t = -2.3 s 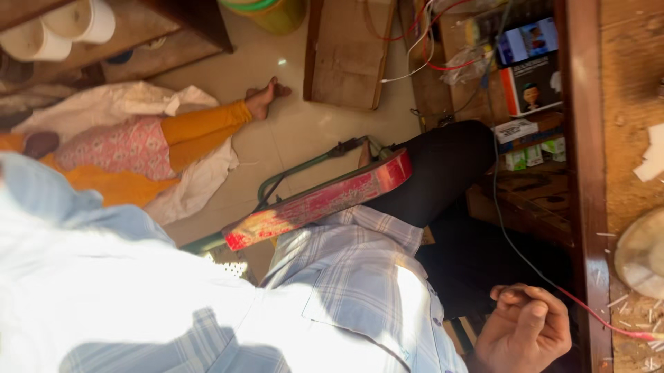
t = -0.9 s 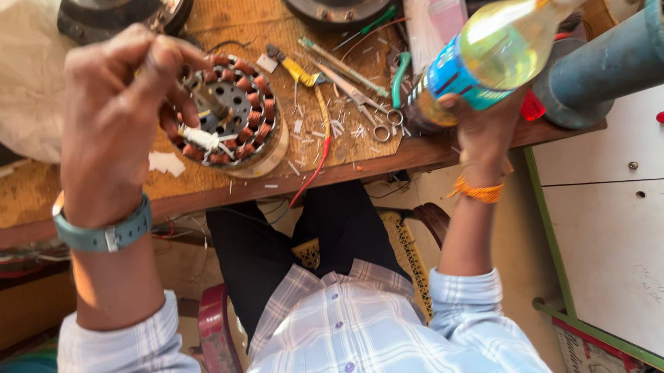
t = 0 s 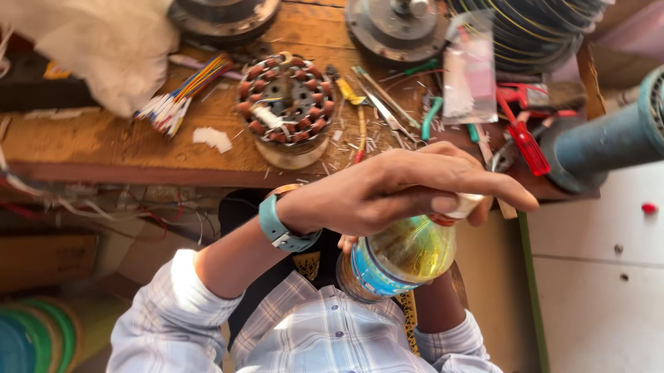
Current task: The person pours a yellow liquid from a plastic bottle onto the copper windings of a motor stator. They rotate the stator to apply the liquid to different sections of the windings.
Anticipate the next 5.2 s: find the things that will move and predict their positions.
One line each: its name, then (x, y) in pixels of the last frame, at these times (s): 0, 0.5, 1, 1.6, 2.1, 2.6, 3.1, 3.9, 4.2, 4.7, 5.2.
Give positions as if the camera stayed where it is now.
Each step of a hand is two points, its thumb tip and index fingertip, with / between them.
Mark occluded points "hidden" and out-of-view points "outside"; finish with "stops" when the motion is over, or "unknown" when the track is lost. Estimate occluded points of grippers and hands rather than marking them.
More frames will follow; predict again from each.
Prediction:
plastic bottle with blue label: (399, 254) (469, 181) (519, 184) (554, 203) (562, 204) (541, 175) (408, 114) (297, 26) (288, 39) (281, 44) (277, 39)
white bottle cap: (464, 203) (254, 37) (134, 120) (104, 116) stops
copper-wound motor stator with shaft: (285, 99) (285, 99) (285, 99) (296, 88) (296, 87) (289, 74) stops
left hand: (456, 217)/(506, 198) (257, 82)/(218, 51) (132, 117)/(119, 82) (288, 52)/(279, 21) (275, 77)/(261, 50) (281, 127)/(263, 80) (265, 200)/(261, 185) (281, 231)/(282, 230) (279, 230)/(281, 232) stops
right hand: (386, 227)/(394, 168) (437, 215)/(490, 150) (517, 190)/(588, 160) (534, 221)/(626, 192) (552, 218)/(633, 194) (509, 198)/(620, 161) (396, 170)/(428, 68) (331, 74)/outside (322, 84)/outside (316, 91)/outside (312, 87)/outside

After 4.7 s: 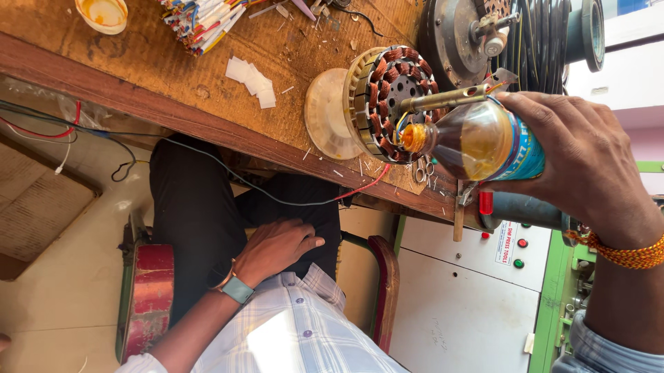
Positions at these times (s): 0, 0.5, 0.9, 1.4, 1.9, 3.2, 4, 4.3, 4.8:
plastic bottle with blue label: (480, 142) (484, 141) (490, 141) (487, 146) (501, 151) (510, 145) (525, 197) (531, 247) (576, 260)
copper-wound motor stator with shaft: (394, 105) (394, 105) (394, 105) (394, 105) (394, 105) (394, 105) (394, 105) (406, 124) (405, 129)
left hand: (321, 243)/(308, 240) (322, 243)/(308, 242) (323, 244)/(309, 243) (325, 244)/(313, 244) (330, 242)/(319, 242) (339, 247)/(328, 245) (480, 185)/(485, 164) (532, 149)/(524, 127) (541, 153)/(537, 135)
right hand: (486, 190)/(507, 98) (489, 189)/(510, 97) (493, 190)/(512, 98) (497, 190)/(510, 101) (502, 191)/(518, 107) (514, 188)/(520, 107) (526, 235)/(530, 160) (551, 261)/(531, 200) (574, 280)/(601, 240)

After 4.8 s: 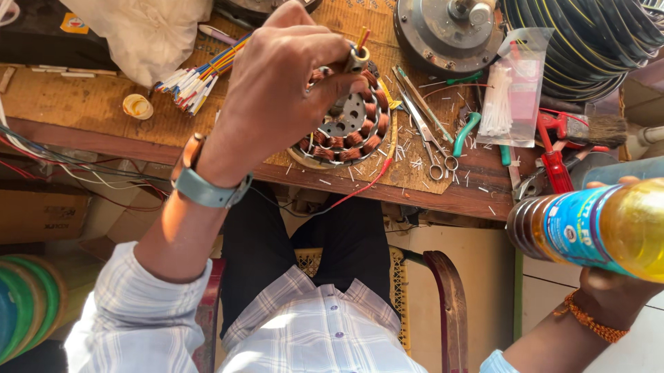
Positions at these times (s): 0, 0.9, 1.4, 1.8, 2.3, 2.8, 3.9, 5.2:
plastic bottle with blue label: (597, 228) (586, 146) (542, 108) (396, 21) outside outside (418, 50) (377, 110)
copper-wound motor stator with shaft: (344, 116) (344, 94) stops
left hand: (361, 86)/(339, 69) (331, 57)/(323, 28) (245, 103)/(233, 59) (301, 262)/(306, 254) (297, 248)/(300, 242) (307, 266)/(308, 257) (310, 271)/(309, 267) (301, 279)/(303, 275)
right hand: (582, 256)/(650, 194) (596, 155)/(637, 87) (503, 152)/(562, 75) (423, 76)/outside (399, 42)/outside (407, 37)/outside (447, 92)/(407, 7) (405, 156)/(366, 60)

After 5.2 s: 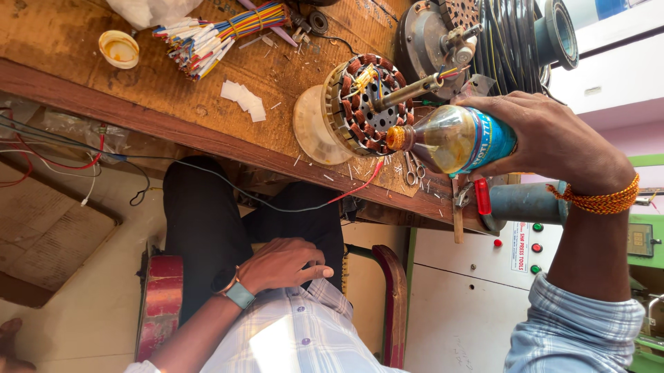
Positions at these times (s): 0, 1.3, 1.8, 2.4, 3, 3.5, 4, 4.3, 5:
plastic bottle with blue label: (459, 139) (457, 130) (471, 121) (473, 95) (464, 66) (466, 61) (499, 113) (542, 192) (555, 242)
copper-wound motor stator with shaft: (368, 105) (368, 105) (368, 105) (368, 105) (368, 105) (368, 105) (368, 105) (364, 117) (380, 113)
left hand: (330, 273)/(316, 269) (328, 268)/(315, 267) (331, 268)/(317, 267) (332, 264)/(317, 263) (332, 260)/(318, 259) (336, 253)/(319, 255) (435, 147)/(427, 118) (479, 111)/(481, 104) (499, 111)/(479, 81)
right hand: (475, 178)/(461, 99) (478, 170)/(465, 92) (489, 162)/(478, 84) (491, 130)/(481, 59) (480, 104)/(468, 29) (477, 100)/(466, 25) (503, 151)/(509, 81) (547, 190)/(536, 156) (569, 266)/(589, 244)

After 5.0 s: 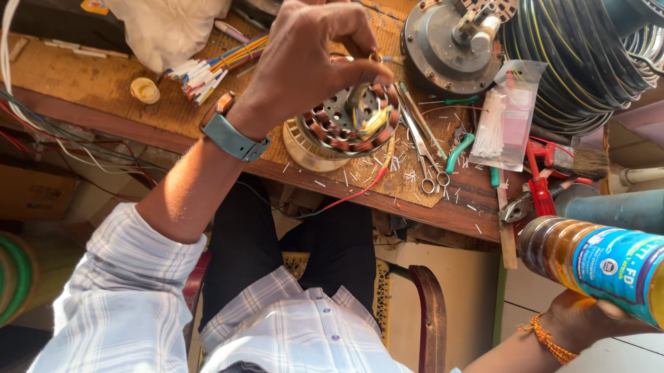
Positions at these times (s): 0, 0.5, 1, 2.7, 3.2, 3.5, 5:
plastic bottle with blue label: (600, 267) (595, 252) (584, 248) hidden (434, 70) (418, 69) (400, 48)
copper-wound motor stator with shaft: (350, 112) (353, 111) (341, 113) (294, 93) stops
left hand: (390, 80)/(363, 50) (379, 76)/(363, 45) (380, 78)/(360, 39) (296, 261)/(293, 256) (297, 258)/(295, 261) (297, 261)/(295, 264) (301, 265)/(297, 267)
right hand: (611, 304)/outside (594, 298)/outside (575, 283)/(641, 243) unknown

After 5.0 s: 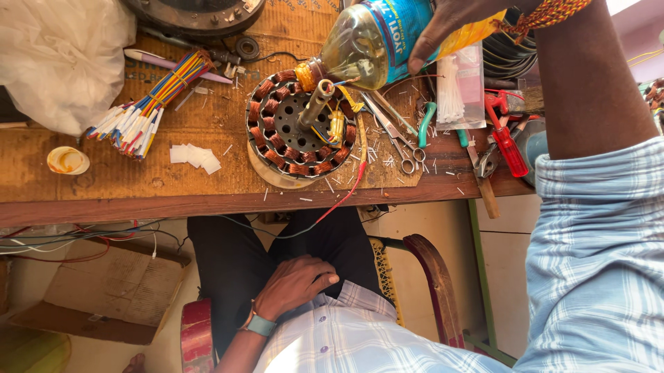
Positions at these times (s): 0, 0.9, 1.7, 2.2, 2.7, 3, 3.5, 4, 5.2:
plastic bottle with blue label: (376, 41) (431, 121) (525, 69) (603, 80) (592, 63) (518, 34) (363, 21) (328, 22) (377, 26)
copper-wound motor stator with shaft: (301, 124) (301, 124) (301, 124) (328, 120) (317, 112) (314, 104) stops
cream plastic spool stand: (278, 172) (278, 172) (278, 172) (323, 154) (310, 161) (287, 143) stops
left hand: (340, 277)/(330, 277) (342, 284)/(332, 285) (322, 238)/(319, 232) (346, 163)/(299, 136) (314, 163)/(306, 126) (307, 232)/(301, 221) (321, 272)/(319, 261) (317, 270)/(316, 261) (326, 274)/(317, 267)
right hand: (445, 62)/(427, 34) (457, 151)/(407, 81) (510, 113)/(537, 24) (652, 125)/(660, 62) (580, 101)/(660, 47) (482, 92)/outside (385, 73)/outside (359, 72)/outside (410, 75)/outside

